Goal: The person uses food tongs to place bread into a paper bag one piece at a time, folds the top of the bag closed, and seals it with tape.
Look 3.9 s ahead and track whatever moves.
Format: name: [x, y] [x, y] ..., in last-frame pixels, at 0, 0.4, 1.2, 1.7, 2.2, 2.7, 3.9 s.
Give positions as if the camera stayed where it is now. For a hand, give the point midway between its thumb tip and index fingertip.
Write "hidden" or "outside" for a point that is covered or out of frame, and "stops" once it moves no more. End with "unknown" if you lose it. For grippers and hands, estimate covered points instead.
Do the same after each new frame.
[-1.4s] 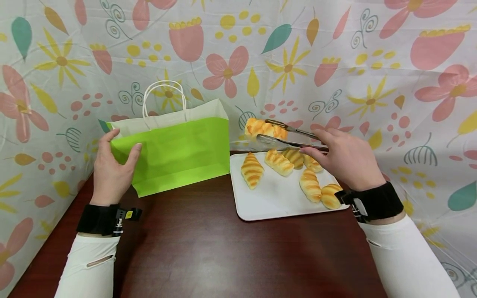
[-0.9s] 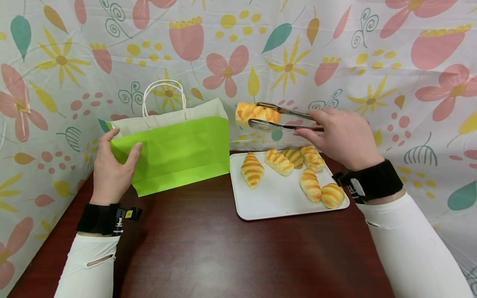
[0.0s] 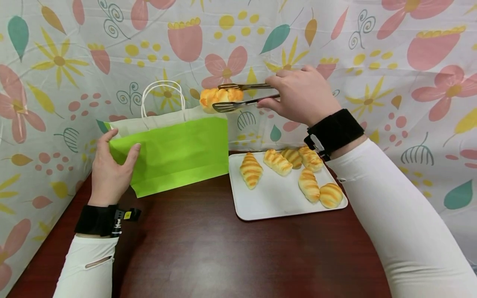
metal food tongs: [248, 94] [239, 95] [228, 99] [227, 103] [228, 105] [224, 103] [199, 110]
oblong twisted bread roll: [221, 99] [215, 101] [205, 109] [204, 113] [206, 116] [208, 114] [188, 120]
right hand: [273, 97] [267, 100] [252, 102] [252, 104] [250, 106] [251, 104] [223, 108]

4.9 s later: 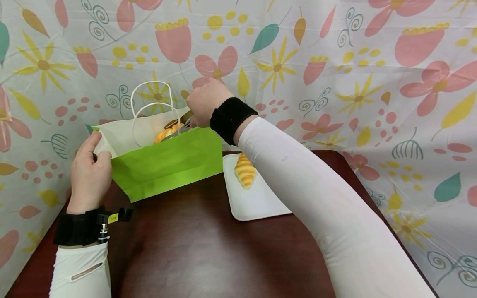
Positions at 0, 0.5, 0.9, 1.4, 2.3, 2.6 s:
right hand: [206, 121] [206, 125] [206, 126] [207, 129] [204, 137] [207, 134]

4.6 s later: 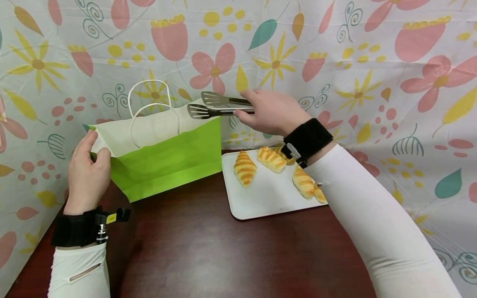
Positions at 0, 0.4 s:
metal food tongs: [222, 106] [253, 104]
right hand: [246, 104] [272, 107]

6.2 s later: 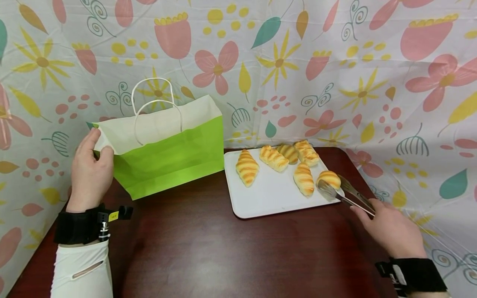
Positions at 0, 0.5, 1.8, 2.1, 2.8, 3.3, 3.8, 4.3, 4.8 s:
metal food tongs: [348, 195] [349, 191] [343, 182] [341, 179] [330, 169] [315, 158] [303, 150] [291, 142] [276, 131]
round striped bun: [329, 181] [328, 178] [322, 167] [319, 165] [308, 156] [293, 147] [281, 140] [270, 131] [254, 121]
right hand: [368, 210] [368, 207] [363, 196] [361, 192] [349, 179] [334, 170] [323, 160] [312, 152] [299, 143]

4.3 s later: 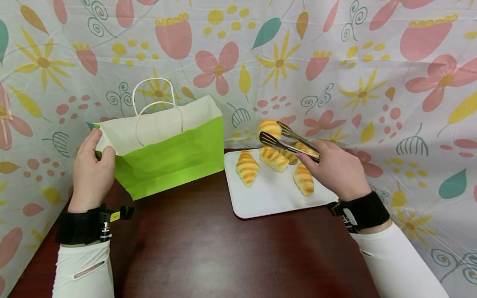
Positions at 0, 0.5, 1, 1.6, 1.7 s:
metal food tongs: [291, 142] [277, 131] [260, 115] [230, 103] [223, 103]
round striped bun: [270, 132] [254, 121] [237, 106] [204, 94] [198, 95]
right hand: [312, 152] [300, 143] [286, 126] [258, 113] [254, 113]

